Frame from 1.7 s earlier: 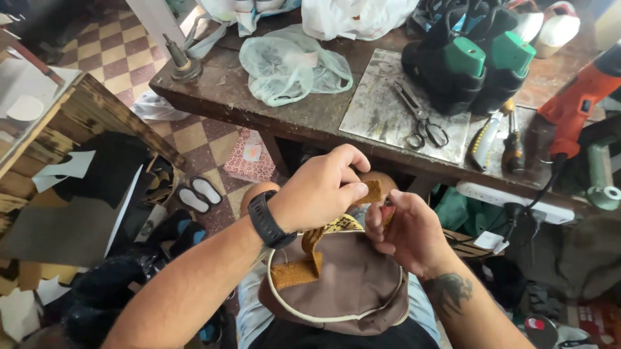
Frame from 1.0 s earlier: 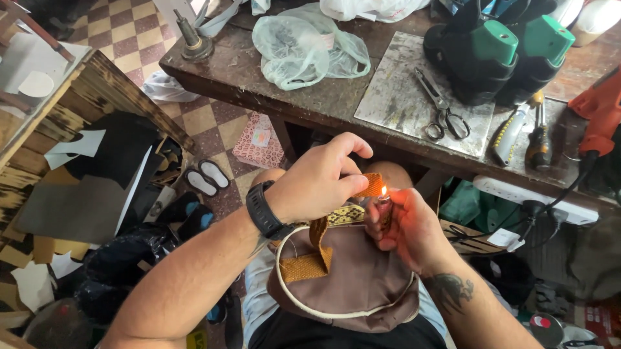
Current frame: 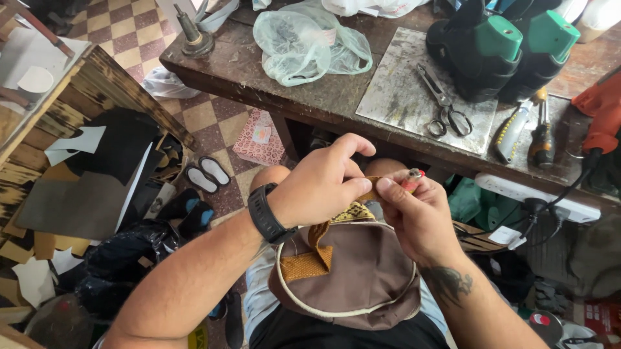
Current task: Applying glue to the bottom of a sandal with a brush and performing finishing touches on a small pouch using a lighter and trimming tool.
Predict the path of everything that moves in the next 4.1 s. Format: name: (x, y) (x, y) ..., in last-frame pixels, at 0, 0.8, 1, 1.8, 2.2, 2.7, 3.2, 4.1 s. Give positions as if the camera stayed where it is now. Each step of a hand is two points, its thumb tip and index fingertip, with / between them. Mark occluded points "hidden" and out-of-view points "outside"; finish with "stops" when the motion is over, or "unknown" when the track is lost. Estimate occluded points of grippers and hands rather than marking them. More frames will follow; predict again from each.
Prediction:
brown pouch with orange strap: (347, 269) (351, 270) (340, 265) (358, 258) (357, 261) (357, 262) (357, 262) (370, 265)
small red lighter: (411, 182) (495, 220) (493, 240) (379, 219) (383, 222) (402, 221) (389, 216) (426, 157)
left hand: (365, 185)/(371, 155) (327, 195)/(329, 174) (282, 274)/(280, 205) (344, 264)/(335, 224) (349, 264)/(339, 222) (349, 265)/(339, 223) (349, 269)/(341, 225) (324, 263)/(331, 217)
right hand: (384, 183)/(383, 185) (455, 224)/(452, 214) (473, 253)/(472, 229) (383, 214)/(387, 208) (386, 217)/(392, 203) (382, 225)/(396, 202) (388, 214)/(396, 192) (391, 168)/(396, 172)

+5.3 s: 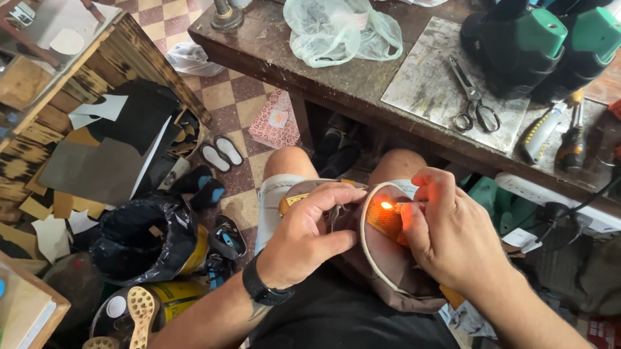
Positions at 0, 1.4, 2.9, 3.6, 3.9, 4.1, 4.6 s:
brown pouch with orange strap: (378, 242) (366, 206) (347, 229) (339, 242) (342, 243) (345, 236) (347, 248)
small red lighter: (411, 207) (491, 210) (459, 207) (457, 205) (453, 198) (459, 196) (462, 226)
left hand: (354, 236)/(365, 193) (291, 174)/(288, 152) (411, 192)/(408, 183) (399, 201)/(396, 201) (392, 204)/(398, 194) (401, 208)/(421, 186) (392, 245)/(398, 229)
right hand: (408, 207)/(422, 186) (453, 206)/(432, 190) (418, 207)/(420, 184) (416, 200)/(420, 188) (416, 197)/(413, 185) (422, 204)/(417, 178) (415, 253)/(426, 194)

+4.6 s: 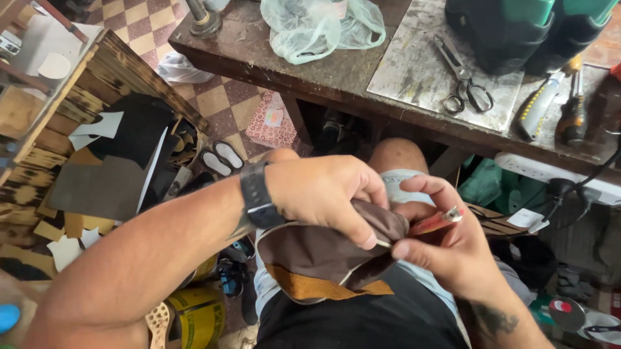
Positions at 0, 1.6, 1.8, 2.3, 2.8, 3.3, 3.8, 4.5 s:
brown pouch with orange strap: (330, 250) (356, 210) (350, 205) (294, 147) (320, 209) (339, 212) (347, 206) (349, 201)
small red lighter: (435, 222) (401, 71) (401, 59) (400, 79) stops
yellow and black utility knife: (540, 105) (540, 105) (540, 105) (519, 132) (490, 169) (450, 221) (416, 260) (423, 269)
left hand: (373, 244)/(381, 226) (362, 214)/(343, 225) (352, 174)/(357, 189) (261, 114)/(273, 101) (284, 199)/(293, 196) (313, 203)/(331, 198) (326, 208)/(346, 200) (334, 214)/(353, 205)
right hand: (399, 250)/(407, 187) (396, 86)/(410, 80) (405, 70)/(417, 70) (521, 103)/(532, 124) unknown

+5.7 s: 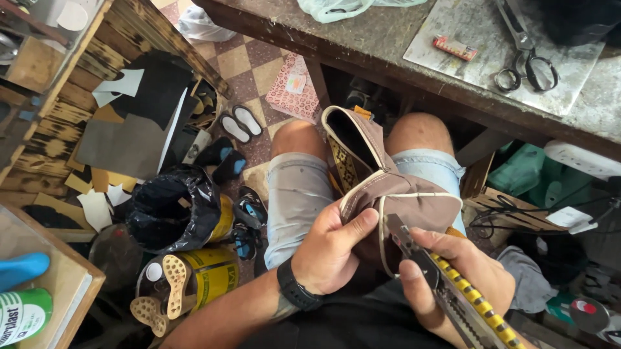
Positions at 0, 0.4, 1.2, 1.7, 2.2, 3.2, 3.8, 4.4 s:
yellow and black utility knife: (454, 289) (448, 289) (445, 294) (439, 285) (434, 287) (445, 284) (442, 285) (430, 293)
left hand: (376, 210)/(392, 192) (375, 207)/(391, 190) (379, 212)/(393, 199) (369, 218)/(381, 204) (370, 217)/(383, 194) (365, 215)/(382, 196) (370, 217)/(384, 199) (376, 220)/(389, 199)
right hand: (408, 263)/(422, 231) (406, 266)/(417, 237) (412, 279)/(420, 248) (404, 266)/(417, 231) (397, 260)/(409, 236) (403, 258)/(418, 228) (397, 254)/(410, 229) (394, 271)/(405, 248)

